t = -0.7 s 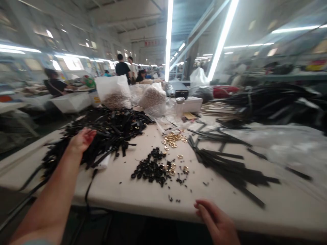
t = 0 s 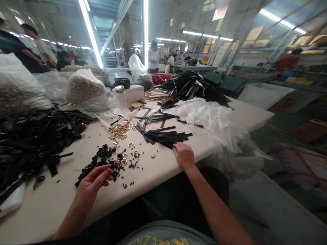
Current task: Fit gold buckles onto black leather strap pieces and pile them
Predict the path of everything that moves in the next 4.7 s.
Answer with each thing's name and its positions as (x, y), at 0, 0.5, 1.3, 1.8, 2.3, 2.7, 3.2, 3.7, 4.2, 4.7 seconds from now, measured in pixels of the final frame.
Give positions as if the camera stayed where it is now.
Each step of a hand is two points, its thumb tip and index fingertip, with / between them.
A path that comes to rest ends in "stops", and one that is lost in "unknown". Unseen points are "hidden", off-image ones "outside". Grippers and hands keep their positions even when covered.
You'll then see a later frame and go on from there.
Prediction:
black leather strap piece: hidden (155, 144) (151, 147) (149, 152) (141, 171) (145, 164) (139, 179) (134, 192) (134, 191) (131, 193)
black leather strap piece: hidden (156, 142) (153, 146) (155, 151) (159, 153) stops
small black keeper loop: hidden hidden hidden hidden hidden hidden hidden (114, 190) (121, 191) (119, 193)
left hand: (108, 172)/(109, 167) (128, 173)/(129, 169) (129, 166)/(129, 162) (132, 157)/(134, 157) (115, 157)/(115, 153) (111, 203)/(112, 209) (113, 195)/(117, 185) (113, 186)/(115, 181) (121, 186)/(123, 179) (119, 191)/(122, 185)
right hand: (174, 148)/(173, 147) (168, 150)/(166, 150) (160, 151)/(161, 153) (158, 157)/(158, 159) (154, 171)/(154, 174) (156, 164)/(153, 166) (148, 179)/(147, 181) (147, 191)/(144, 195) (130, 197)/(131, 189) (134, 194)/(133, 197)

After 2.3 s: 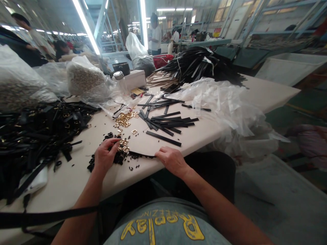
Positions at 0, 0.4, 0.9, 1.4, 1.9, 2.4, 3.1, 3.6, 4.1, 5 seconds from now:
black leather strap piece: (146, 156) (149, 149) (143, 163) (139, 174) (139, 173) (136, 175) (139, 176) (144, 175) (141, 171) (139, 175)
small black keeper loop: hidden hidden hidden (120, 173) (127, 173) (125, 174) (130, 175) (139, 174) (134, 170) hidden
left hand: (119, 143)/(120, 140) (118, 183)/(120, 188) (120, 176)/(123, 168) (118, 168)/(121, 165) (126, 169)/(129, 163) (124, 173)/(128, 168) (130, 175)/(131, 164) (136, 178)/(140, 178) (132, 167)/(131, 169) (109, 160)/(111, 162)
right hand: (158, 155)/(158, 158) (160, 149)/(157, 151) (152, 163)/(151, 165) (151, 173)/(149, 177) (136, 178)/(136, 171) (139, 176)/(139, 178) (139, 179)/(139, 179) (142, 176)/(145, 178) (140, 173)/(140, 172) (139, 176)/(141, 178)

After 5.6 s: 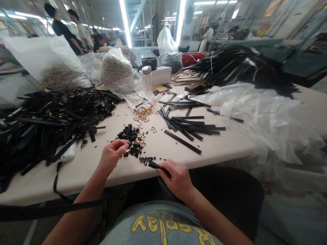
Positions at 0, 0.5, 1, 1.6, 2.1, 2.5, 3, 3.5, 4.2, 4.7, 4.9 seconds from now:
black leather strap piece: (160, 168) (159, 164) (156, 173) (158, 169) (160, 171) (160, 170) (160, 168) (159, 168) (167, 177) (164, 167) (166, 163)
small black keeper loop: (128, 144) (148, 160) (153, 171) (156, 169) hidden hidden hidden hidden hidden hidden hidden
gold buckle: hidden hidden hidden hidden hidden hidden (144, 141) (148, 156) (156, 158) stops
left hand: (128, 145)/(128, 147) (147, 161)/(144, 164) (152, 174)/(153, 168) (156, 171)/(156, 171) (146, 144)/(147, 143) (144, 145)/(146, 146) (145, 145)/(146, 145) (150, 155)/(148, 152) (155, 161)/(155, 156) (154, 160)/(154, 156) (160, 168)/(160, 166)
right hand: (159, 169)/(159, 171) (157, 165)/(157, 167) (156, 173)/(157, 175) (158, 171)/(156, 172) (163, 171)/(163, 175) (163, 172)/(164, 175) (164, 170)/(164, 174) (160, 169)/(161, 175) (163, 165)/(164, 175) (165, 165)/(168, 173) (167, 164)/(166, 167)

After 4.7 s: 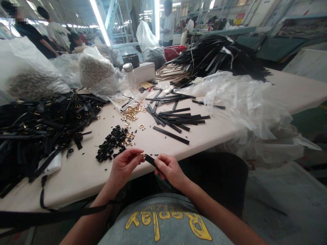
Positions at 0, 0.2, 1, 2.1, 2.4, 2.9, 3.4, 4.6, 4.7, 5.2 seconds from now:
black leather strap piece: (153, 162) (155, 158) (153, 162) (152, 163) (152, 162) (152, 164) (151, 165) (150, 166) (151, 167) (151, 169)
gold buckle: (144, 157) (144, 157) (146, 159) (145, 161) (147, 160) (147, 161) (148, 164) (149, 165) (149, 166) (149, 168)
left hand: (141, 156)/(142, 153) (148, 163)/(149, 162) (147, 161)/(147, 158) (146, 160)/(145, 158) (147, 161)/(147, 159) (147, 160)/(147, 158) (146, 160)/(147, 157) (150, 166)/(149, 163) stops
right hand: (153, 160)/(157, 167) (155, 158)/(156, 162) (153, 164)/(150, 164) (155, 165)/(152, 167) (154, 164)/(152, 166) (153, 166)/(150, 167) (153, 167)/(149, 169) (151, 169)/(149, 174) (151, 171)/(149, 176) (152, 174)/(149, 176)

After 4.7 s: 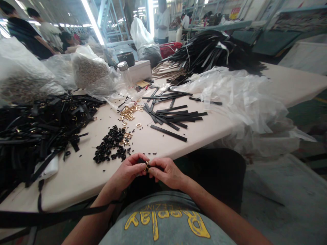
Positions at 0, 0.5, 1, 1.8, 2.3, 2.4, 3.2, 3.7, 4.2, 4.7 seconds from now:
left hand: (148, 166)/(147, 162) (148, 165)/(146, 162) (148, 166)/(146, 163) (149, 165)/(148, 162) (149, 164)/(149, 161) (149, 164)/(149, 162) (151, 164)/(147, 163) (147, 158)/(149, 162) (148, 162)/(149, 161) (150, 162)/(149, 162)
right hand: (149, 170)/(147, 174) (150, 173)/(147, 175) (148, 171)/(147, 175) (148, 169)/(147, 175) (148, 166)/(148, 174) (149, 166)/(149, 175) (149, 164)/(151, 174) (150, 166)/(152, 174) stops

